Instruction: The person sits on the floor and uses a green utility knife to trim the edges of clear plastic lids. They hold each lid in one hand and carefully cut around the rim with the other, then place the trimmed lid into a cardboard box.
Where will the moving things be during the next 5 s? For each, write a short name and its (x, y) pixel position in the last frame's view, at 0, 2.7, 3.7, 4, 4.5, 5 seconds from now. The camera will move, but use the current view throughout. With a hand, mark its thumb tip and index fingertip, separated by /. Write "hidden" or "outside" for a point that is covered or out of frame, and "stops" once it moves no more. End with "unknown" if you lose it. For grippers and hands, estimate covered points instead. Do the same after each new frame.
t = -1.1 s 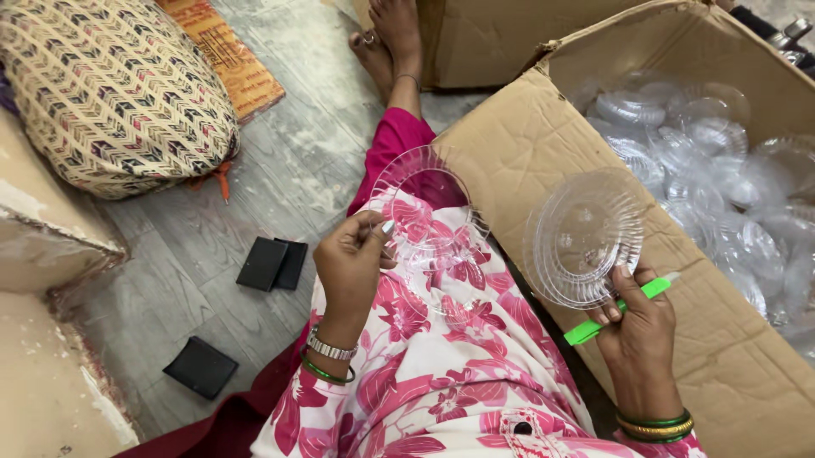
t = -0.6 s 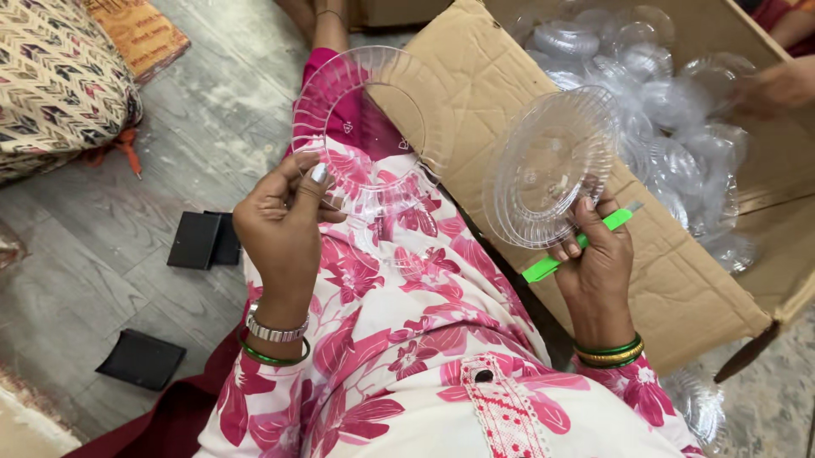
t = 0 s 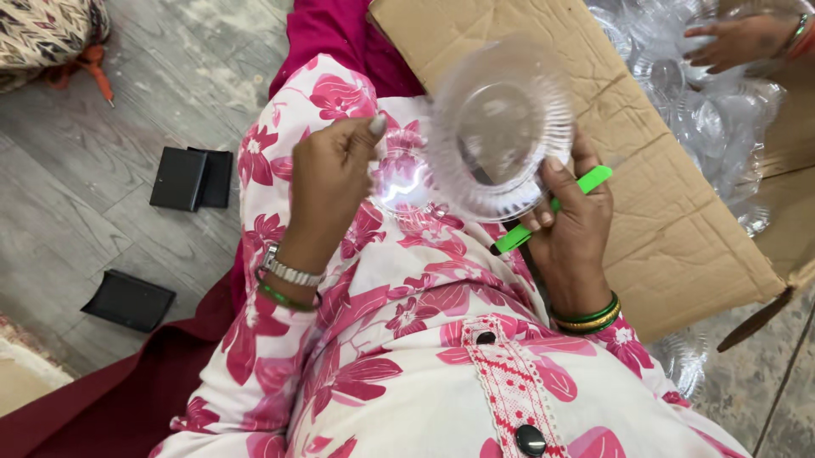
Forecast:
clear plastic lid: (414, 165) hidden (405, 280) (407, 281) (398, 283) (400, 284)
green utility knife: (551, 210) hidden (492, 209) (483, 223) (474, 234) (478, 223)
left hand: (377, 130)/(377, 137) (320, 150)/(320, 151) (406, 194)/(409, 206) (406, 198)/(409, 210) stops
right hand: (552, 158)/(562, 121) outside (514, 279)/(475, 229) (500, 298)/(482, 243) (486, 300)/(475, 251) (494, 301)/(479, 237)

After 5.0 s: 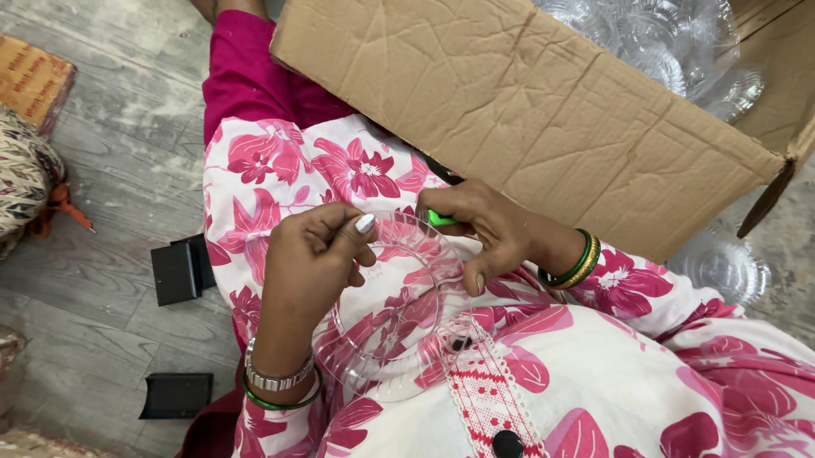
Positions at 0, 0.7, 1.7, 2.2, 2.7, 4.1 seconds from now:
clear plastic lid: (392, 303) (385, 300) (379, 293) (378, 293) (373, 284) (368, 275)
green utility knife: (442, 218) (449, 232) (451, 238) (448, 234) (442, 222) (440, 227)
left hand: (368, 219)/(377, 230) (355, 217)/(365, 224) (344, 212)/(354, 219) (344, 210)/(354, 222) (334, 205)/(345, 213) (324, 206)/(333, 206)
right hand: (479, 293)/(455, 227) (462, 294)/(458, 239) (458, 301)/(460, 246) (456, 294)/(456, 242) (454, 315)/(450, 233) (445, 275)/(452, 238)

